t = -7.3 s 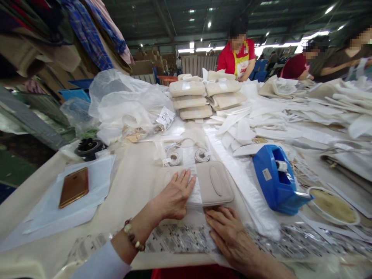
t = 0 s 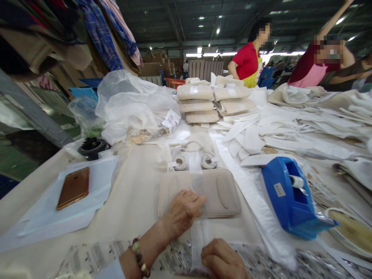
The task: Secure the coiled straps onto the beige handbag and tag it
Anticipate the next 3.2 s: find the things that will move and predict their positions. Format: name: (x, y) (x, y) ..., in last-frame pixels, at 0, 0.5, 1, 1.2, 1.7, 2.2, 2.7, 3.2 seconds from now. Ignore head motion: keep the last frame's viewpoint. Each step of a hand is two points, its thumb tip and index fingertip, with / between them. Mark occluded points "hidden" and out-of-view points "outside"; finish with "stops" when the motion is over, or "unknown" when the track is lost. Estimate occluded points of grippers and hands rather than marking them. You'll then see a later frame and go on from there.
translucent white wrapping strip: (200, 231) (200, 231) (199, 233) (197, 222) (199, 198) stops
left hand: (201, 209)/(207, 198) (197, 216)/(202, 180) (198, 220)/(200, 182) (198, 213)/(201, 182) (199, 211)/(201, 184) (195, 208)/(200, 191) (188, 208)/(199, 199) (192, 211)/(197, 203)
right hand: (207, 263)/(203, 269) (207, 264)/(204, 271) (212, 264)/(204, 272) (209, 222)/(203, 229) (200, 183)/(198, 186) stops

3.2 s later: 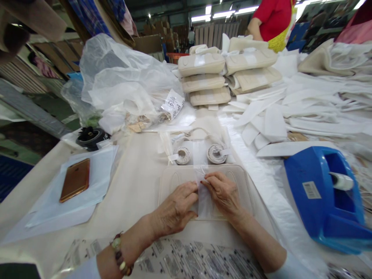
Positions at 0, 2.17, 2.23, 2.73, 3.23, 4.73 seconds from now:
translucent white wrapping strip: (205, 199) (203, 188) (203, 190) (206, 196) (206, 193) (204, 186)
left hand: (195, 211)/(201, 203) (198, 203)/(204, 192) (198, 205)/(204, 192) (204, 208)/(207, 195) (203, 205)/(205, 192) (201, 206)/(204, 190)
right hand: (204, 180)/(204, 185) outside outside outside/(365, 268) (285, 257)/(289, 275) (215, 223)/(196, 213)

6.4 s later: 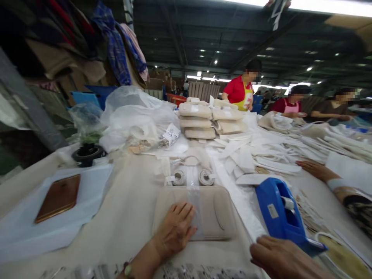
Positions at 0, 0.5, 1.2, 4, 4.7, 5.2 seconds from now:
translucent white wrapping strip: (196, 209) (194, 209) (193, 206) hidden hidden (189, 201)
brown hang tag with string: hidden hidden hidden hidden (344, 206) (329, 189)

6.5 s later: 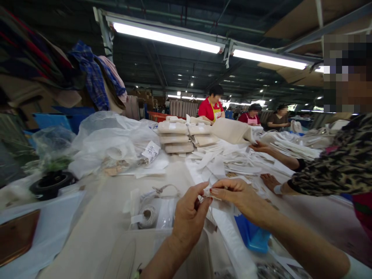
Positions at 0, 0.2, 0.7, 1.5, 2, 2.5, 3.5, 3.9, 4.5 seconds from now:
brown hang tag with string: (212, 221) (204, 224) (182, 234) hidden hidden hidden hidden (194, 224) (214, 216)
left hand: (207, 199)/(208, 186) (205, 198)/(208, 192) (185, 189)/(186, 189) (192, 198)/(195, 199) (193, 209)/(194, 207) (181, 209)/(186, 210) unknown
right hand: (210, 191)/(211, 197) (210, 194)/(209, 197) (232, 163)/(229, 167) (210, 194)/(205, 193) (198, 210)/(197, 204) (193, 219)/(193, 215) unknown

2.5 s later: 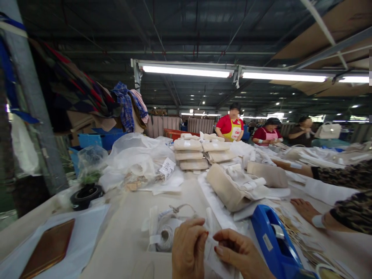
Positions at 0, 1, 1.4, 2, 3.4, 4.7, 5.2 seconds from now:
brown hang tag with string: hidden hidden (216, 253) (237, 248) hidden (201, 227) (199, 214)

